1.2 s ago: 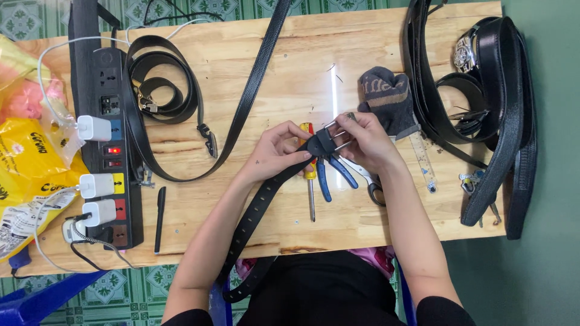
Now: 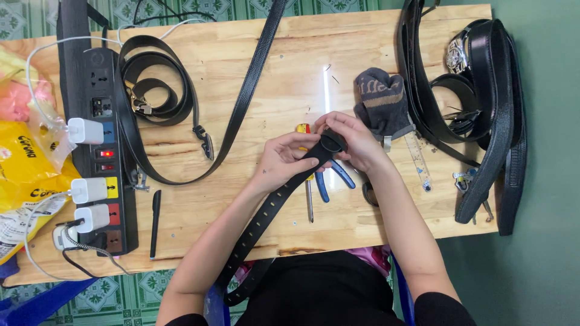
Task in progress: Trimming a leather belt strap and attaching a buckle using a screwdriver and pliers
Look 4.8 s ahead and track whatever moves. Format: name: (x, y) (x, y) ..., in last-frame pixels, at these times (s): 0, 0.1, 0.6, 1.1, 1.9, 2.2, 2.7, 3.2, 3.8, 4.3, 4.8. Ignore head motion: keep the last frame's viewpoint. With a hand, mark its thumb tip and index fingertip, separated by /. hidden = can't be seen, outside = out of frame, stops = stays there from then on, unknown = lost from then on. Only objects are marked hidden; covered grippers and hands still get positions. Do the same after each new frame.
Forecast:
left hand: (320, 163)/(321, 136) (320, 163)/(321, 138) (314, 151)/(311, 125) (316, 152)/(308, 128) (318, 155)/(316, 142) (318, 155)/(318, 146) (318, 149)/(320, 141) (316, 150)/(316, 143) (316, 147)/(315, 142) (312, 149)/(311, 146) (311, 149)/(311, 146)
right hand: (327, 119)/(318, 121) (324, 126)/(315, 125) (339, 113)/(322, 102) (313, 151)/(316, 113) (323, 125)/(325, 126) (325, 123)/(327, 125) (325, 125)/(328, 130) (322, 128)/(329, 133) (316, 134)/(321, 129) (314, 152)/(320, 133) (450, 180)/(451, 178)

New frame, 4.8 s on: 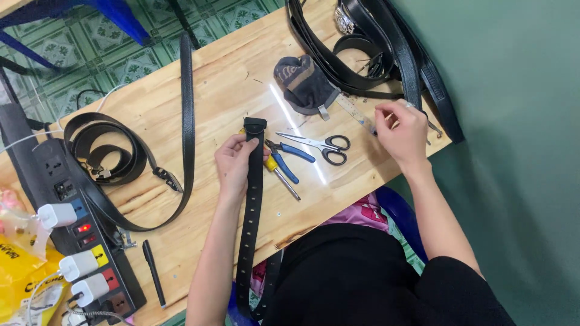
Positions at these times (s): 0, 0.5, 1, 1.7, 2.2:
black perforated leather belt with buckle: (252, 216) (250, 217) (247, 220) (243, 222) (243, 223)
right hand: (378, 112)/(377, 110) (364, 102)/(367, 101) (338, 119)/(341, 111) (292, 143)/(290, 138) (282, 136)/(282, 132)

